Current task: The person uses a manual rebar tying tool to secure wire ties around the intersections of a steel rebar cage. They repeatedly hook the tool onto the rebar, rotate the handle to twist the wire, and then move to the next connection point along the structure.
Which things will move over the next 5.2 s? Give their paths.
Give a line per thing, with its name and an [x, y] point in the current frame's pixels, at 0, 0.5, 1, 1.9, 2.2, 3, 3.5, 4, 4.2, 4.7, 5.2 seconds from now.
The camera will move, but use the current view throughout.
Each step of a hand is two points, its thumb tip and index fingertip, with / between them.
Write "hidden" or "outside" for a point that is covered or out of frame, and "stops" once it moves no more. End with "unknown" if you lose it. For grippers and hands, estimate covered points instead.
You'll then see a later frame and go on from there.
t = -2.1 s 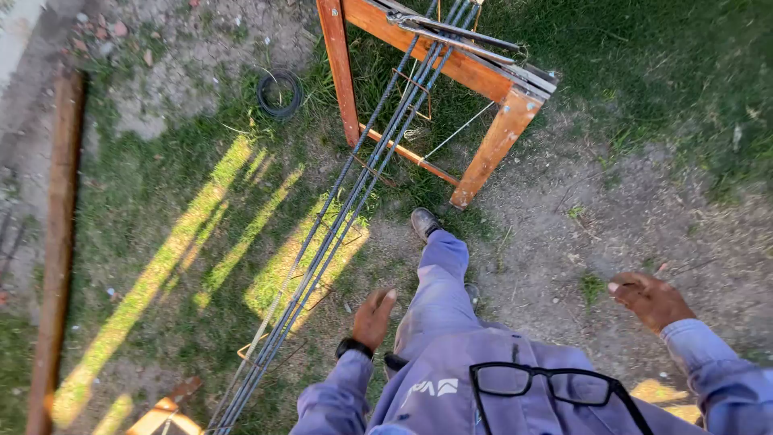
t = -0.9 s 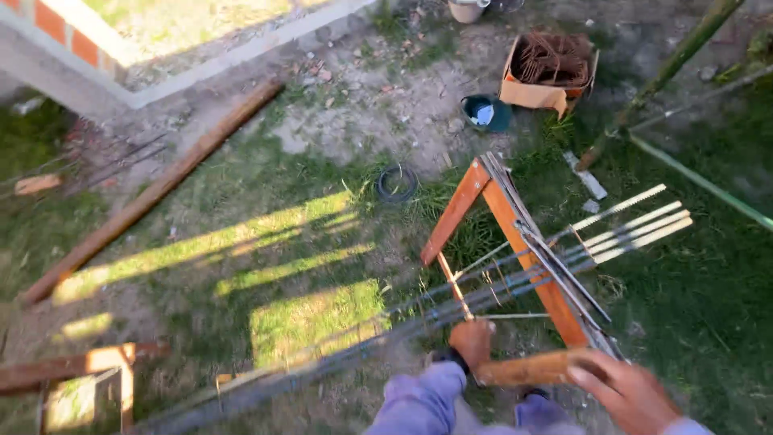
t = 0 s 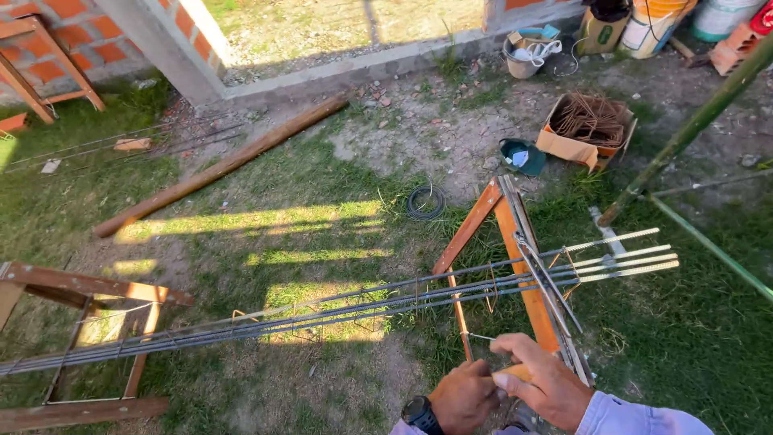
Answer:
bundle of dark tie wire: hidden hidden hidden hidden hidden hidden hidden hidden [548, 394] [526, 381] [507, 376]
left hand: [504, 392]/[493, 393] [470, 430]/[462, 434] outside [425, 424]/outside outside/[447, 433] outside [507, 428]/[518, 398] [563, 349]/[568, 353] [548, 329]/[559, 338] [534, 303]/[542, 305] [496, 303]/[502, 293]
right hand: [499, 375]/[493, 361] [459, 421]/[466, 424] [452, 409]/[456, 421] unknown

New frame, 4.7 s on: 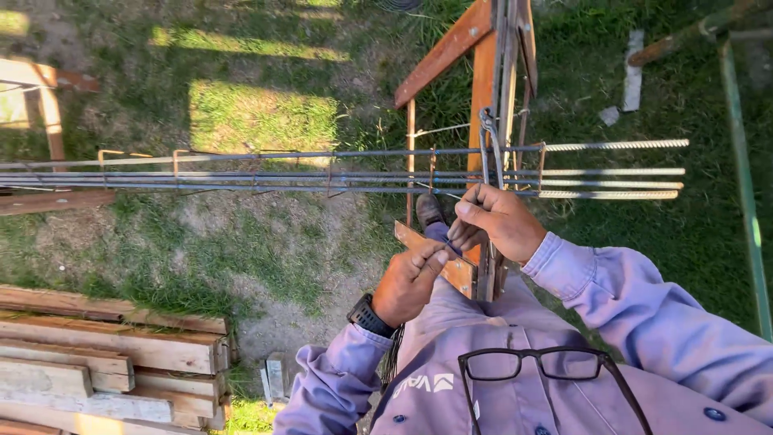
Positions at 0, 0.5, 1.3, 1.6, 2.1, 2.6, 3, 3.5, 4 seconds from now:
bundle of dark tie wire: [393, 348] [379, 330] [392, 308] [401, 293] [416, 260] [432, 258] [454, 259] stops
left hand: [445, 249]/[455, 251] [403, 231]/[417, 217] [402, 209]/[410, 193] [405, 196]/[409, 178] [432, 161]/[434, 157] [437, 161]/[436, 171] [438, 162]/[437, 173] [433, 161]/[434, 161] [433, 160]/[436, 164]
right hand: [455, 204]/[455, 218] [444, 185]/[444, 189] [439, 163]/[438, 146] [439, 164]/[438, 147] [442, 160]/[439, 148] [440, 137]/[427, 133] [436, 137]/[445, 130] [434, 137]/[453, 142] [445, 154]/[454, 157]

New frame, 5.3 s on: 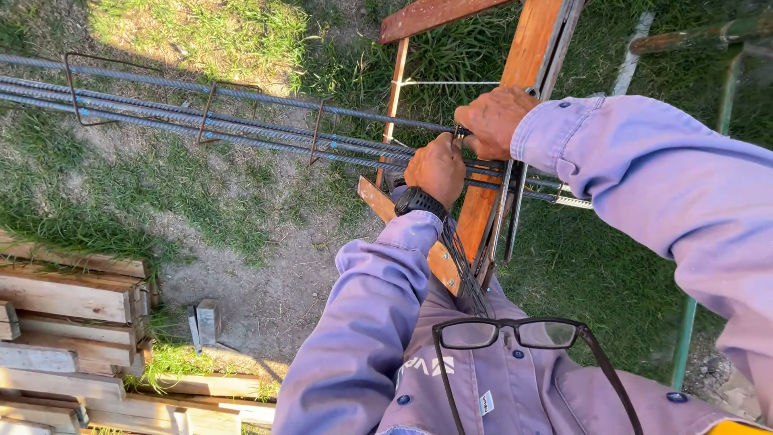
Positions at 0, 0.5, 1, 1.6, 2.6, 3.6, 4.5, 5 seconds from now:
bundle of dark tie wire: [463, 263] [462, 262] [460, 261] [460, 261] [461, 260] [515, 19] [499, 159] [491, 227]
left hand: [453, 142]/[453, 144] [453, 142]/[454, 142] [455, 140]/[453, 151] [455, 140]/[454, 145] [457, 142]/[457, 140] [491, 62]/[493, 66] [534, 114]/[525, 107] [458, 144]/[464, 146]
right hand: [464, 144]/[475, 127] [465, 144]/[477, 127] [457, 145]/[475, 127] [463, 141]/[476, 124] [460, 127]/[465, 118] [469, 135]/[469, 129] [469, 136]/[461, 119] [456, 121]/[472, 128]

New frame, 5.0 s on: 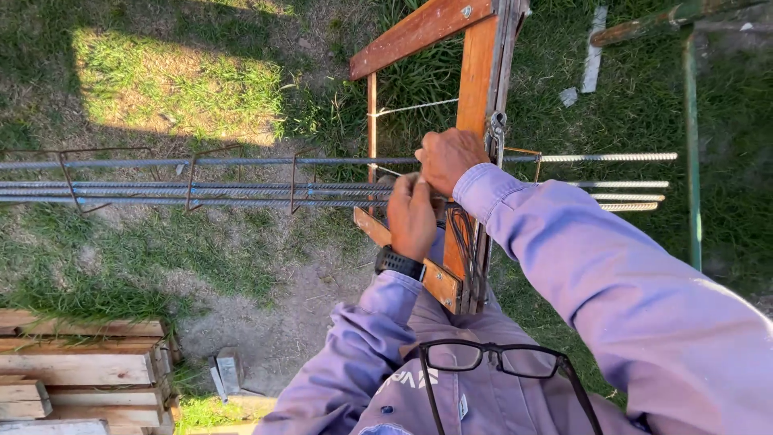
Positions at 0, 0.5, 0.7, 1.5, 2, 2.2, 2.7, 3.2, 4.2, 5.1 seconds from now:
long steel tying pincers: [490, 181] [491, 190] [491, 187] [513, 152] [505, 131] [498, 126] [473, 128] [450, 140] [473, 132] [476, 137]
bundle of dark tie wire: [465, 248] [478, 239] [477, 239] [484, 242] stops
left hand: [420, 177]/[428, 176] [463, 185]/[466, 186] [464, 183]/[458, 184] [465, 185]/[449, 188] stops
right hand: [418, 154]/[435, 157] [472, 173]/[510, 156] [487, 161]/[512, 151] [559, 160]/[525, 131] [547, 122]/[492, 119] [540, 114]/[482, 115] [500, 119]/[461, 119] [466, 128]/[449, 118] [520, 102]/[493, 102] [519, 116]/[494, 111]

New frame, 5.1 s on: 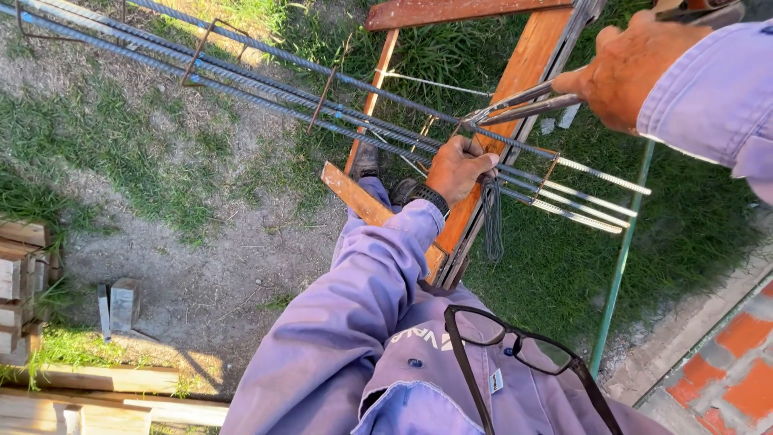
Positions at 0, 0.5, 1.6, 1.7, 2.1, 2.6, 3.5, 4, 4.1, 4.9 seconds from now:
long steel tying pincers: [558, 94] [568, 89] [558, 144] [560, 141] [562, 153] [566, 147] [577, 116] [571, 134] [567, 135] [591, 109]
bundle of dark tie wire: [492, 215] [493, 217] [549, 169] [552, 162] [571, 165] [596, 168] [589, 116] [589, 143] [585, 145] [619, 112]
left hand: [496, 156]/[481, 154] [497, 156]/[483, 158] [534, 139]/[549, 148] [542, 127]/[547, 159] [581, 151]/[583, 143] [574, 151]/[582, 143] [589, 143]/[577, 104] [459, 135]/[448, 139] [458, 135]/[447, 139] [594, 107]/[597, 96]
right hand: [601, 88]/[568, 80] [586, 77]/[599, 75] [575, 182]/[605, 155] [574, 180]/[602, 159] [570, 195]/[593, 187] [601, 196]/[629, 167] [620, 136]/[653, 124] [618, 179]/[635, 173] [611, 187]/[630, 179] [640, 141]/[659, 118]

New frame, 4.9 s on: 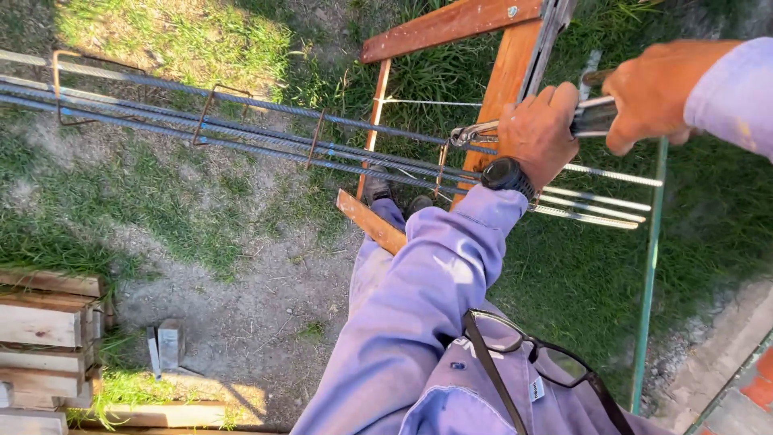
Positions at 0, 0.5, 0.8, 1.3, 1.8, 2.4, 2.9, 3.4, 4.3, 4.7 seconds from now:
long steel tying pincers: [562, 121] [548, 90] [553, 97] [561, 103] [551, 103] [548, 102] [514, 89] [525, 195] outside [574, 223]
bundle of dark tie wire: [589, 121] [570, 75] [588, 83] [524, 119] [549, 106] [578, 91] [490, 111] [544, 216] [501, 288] hidden
left hand: [566, 117]/[565, 108] [581, 86]/[560, 69] [600, 83]/[574, 76] [595, 129]/[566, 117] [600, 97]/[574, 91] [596, 109]/[568, 78] [564, 114]/[557, 94] [525, 205]/[500, 196] [542, 313]/[538, 299] [441, 303]/[443, 316]
right hand: [613, 147]/[628, 122] [613, 42]/[620, 53] [626, 70]/[642, 70] [608, 48]/[624, 67] [615, 81]/[619, 71] [609, 100]/[618, 80] [591, 85]/[603, 63] [577, 260]/[582, 232] [749, 338]/[736, 275] [568, 207]/[553, 214]

